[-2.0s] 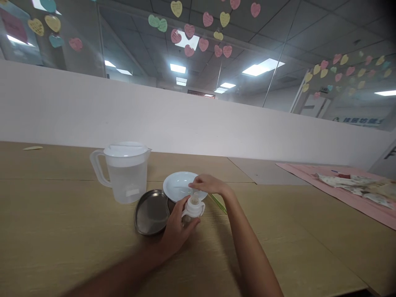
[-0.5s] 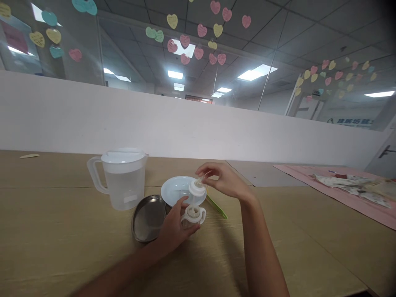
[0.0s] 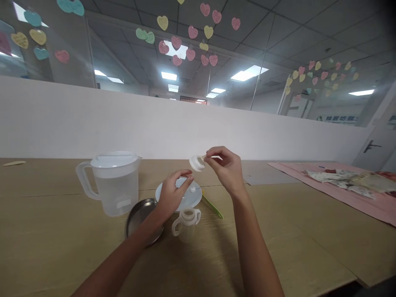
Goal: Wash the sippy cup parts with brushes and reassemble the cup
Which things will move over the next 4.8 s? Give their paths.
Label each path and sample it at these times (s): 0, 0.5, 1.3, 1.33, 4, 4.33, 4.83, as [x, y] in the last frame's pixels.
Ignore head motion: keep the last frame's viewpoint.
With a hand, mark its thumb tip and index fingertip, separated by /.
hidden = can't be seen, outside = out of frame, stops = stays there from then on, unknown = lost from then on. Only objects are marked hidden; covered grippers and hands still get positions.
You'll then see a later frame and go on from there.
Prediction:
translucent plastic pitcher: [116, 183] [116, 183] [116, 183] [116, 183] [120, 183] [132, 172] [142, 169]
white screw collar ring: [197, 163] [207, 160] [187, 179] [186, 178] [171, 196] stops
silicone nipple spout: [202, 159] [213, 159] [190, 174] [189, 174] hidden hidden hidden
weighted straw with disc top: [187, 178] [181, 187] hidden hidden hidden hidden hidden
left hand: [192, 177]/[192, 175] [180, 186]/[182, 188] [188, 185]/[186, 170] [188, 184]/[187, 171] [103, 157]/[91, 154] [147, 166]/[137, 147] [155, 168]/[147, 147]
right hand: [208, 158]/[208, 158] [217, 156]/[218, 156] [190, 169]/[192, 168] [188, 169]/[190, 168] [222, 177]/[220, 175] [221, 177]/[219, 175] [219, 178]/[218, 177]

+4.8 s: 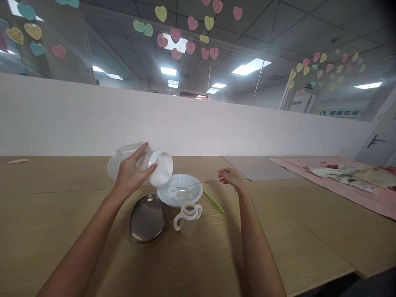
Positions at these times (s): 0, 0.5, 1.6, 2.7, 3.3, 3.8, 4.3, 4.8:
translucent plastic pitcher: [142, 165] [147, 169] [115, 175] [115, 182] stops
weighted straw with disc top: hidden hidden hidden hidden hidden [183, 184] [168, 170] [168, 169]
yellow sponge brush with green handle: [212, 200] [212, 200] [212, 200] [210, 196] [210, 173] [205, 158] [184, 158] [189, 155]
left hand: [155, 164]/[147, 143] [149, 158]/[136, 138] [100, 156]/[74, 150] [123, 160]/[117, 159] [186, 193]/[189, 196] [179, 184]/[185, 181] [174, 161]/[175, 162] [168, 157]/[171, 159]
right hand: [219, 174]/[218, 173] [218, 175]/[217, 176] [217, 177]/[217, 178] [214, 207]/[216, 205] [217, 187]/[217, 185] [216, 172]/[211, 169] [194, 167]/[194, 170] [198, 162]/[199, 166]

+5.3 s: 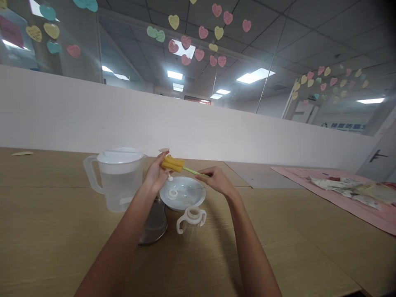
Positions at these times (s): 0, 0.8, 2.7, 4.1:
clear dome cap: hidden hidden [185, 195] [185, 163]
weighted straw with disc top: [167, 164] [172, 165] hidden [155, 214]
yellow sponge brush with green handle: [184, 168] [194, 166] [204, 178] [194, 169]
left hand: [165, 154]/[168, 152] [172, 155]/[176, 153] [187, 196]/[188, 185] [179, 166]/[178, 156]
right hand: [197, 176]/[194, 177] [208, 175]/[206, 177] [216, 183]/[217, 186] [206, 176]/[204, 180]

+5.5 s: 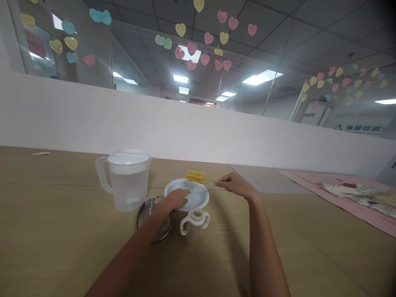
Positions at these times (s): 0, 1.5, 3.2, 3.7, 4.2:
white screw collar ring: [181, 199] [181, 199] [181, 199] [180, 183] [179, 169]
left hand: [187, 200]/[192, 196] [182, 164]/[178, 164] [168, 196]/[171, 196] [185, 204]/[180, 204] [179, 169]/[180, 163]
right hand: [215, 184]/[223, 191] [215, 182]/[214, 186] [221, 183]/[232, 190] [216, 185]/[222, 191] [215, 179]/[221, 188]

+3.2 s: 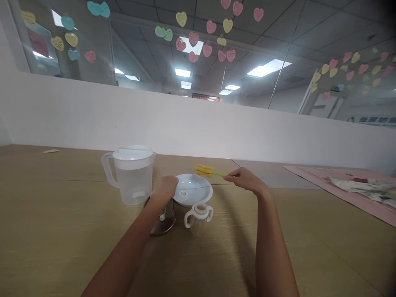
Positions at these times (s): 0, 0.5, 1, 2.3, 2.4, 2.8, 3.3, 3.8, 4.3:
white screw collar ring: [184, 195] [183, 181] [182, 164] [185, 167] [185, 167] [186, 163] [168, 180] [157, 209] [158, 211]
yellow sponge brush with green handle: [213, 173] [210, 176] [206, 171] [204, 165] [206, 161] [207, 162] [210, 168] stops
left hand: [172, 191]/[174, 190] [189, 199]/[183, 199] [182, 164]/[182, 158] [187, 173]/[188, 152] [186, 173]/[187, 152] [185, 172]/[185, 150] [168, 184]/[170, 177] [163, 207]/[160, 206] [180, 194]/[179, 189]
right hand: [224, 178]/[236, 185] [219, 180]/[225, 186] [219, 174]/[225, 183] [218, 170]/[218, 177] [219, 167]/[219, 175] [220, 167]/[219, 175] [223, 171]/[223, 179] stops

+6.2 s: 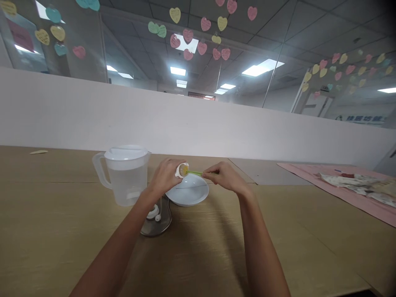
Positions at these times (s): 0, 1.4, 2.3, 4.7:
clear sippy cup body with white handles: [178, 172] [173, 171] [197, 193] [192, 218]
weighted straw with disc top: [160, 209] [160, 209] [160, 209] [158, 193]
yellow sponge brush with green handle: [193, 172] [207, 172] [216, 202] [214, 202]
left hand: [181, 177]/[188, 164] [174, 176]/[185, 171] [202, 196]/[206, 177] [164, 186]/[165, 184]
right hand: [203, 175]/[205, 184] [224, 174]/[233, 184] [213, 192]/[215, 196] [200, 168]/[197, 173]

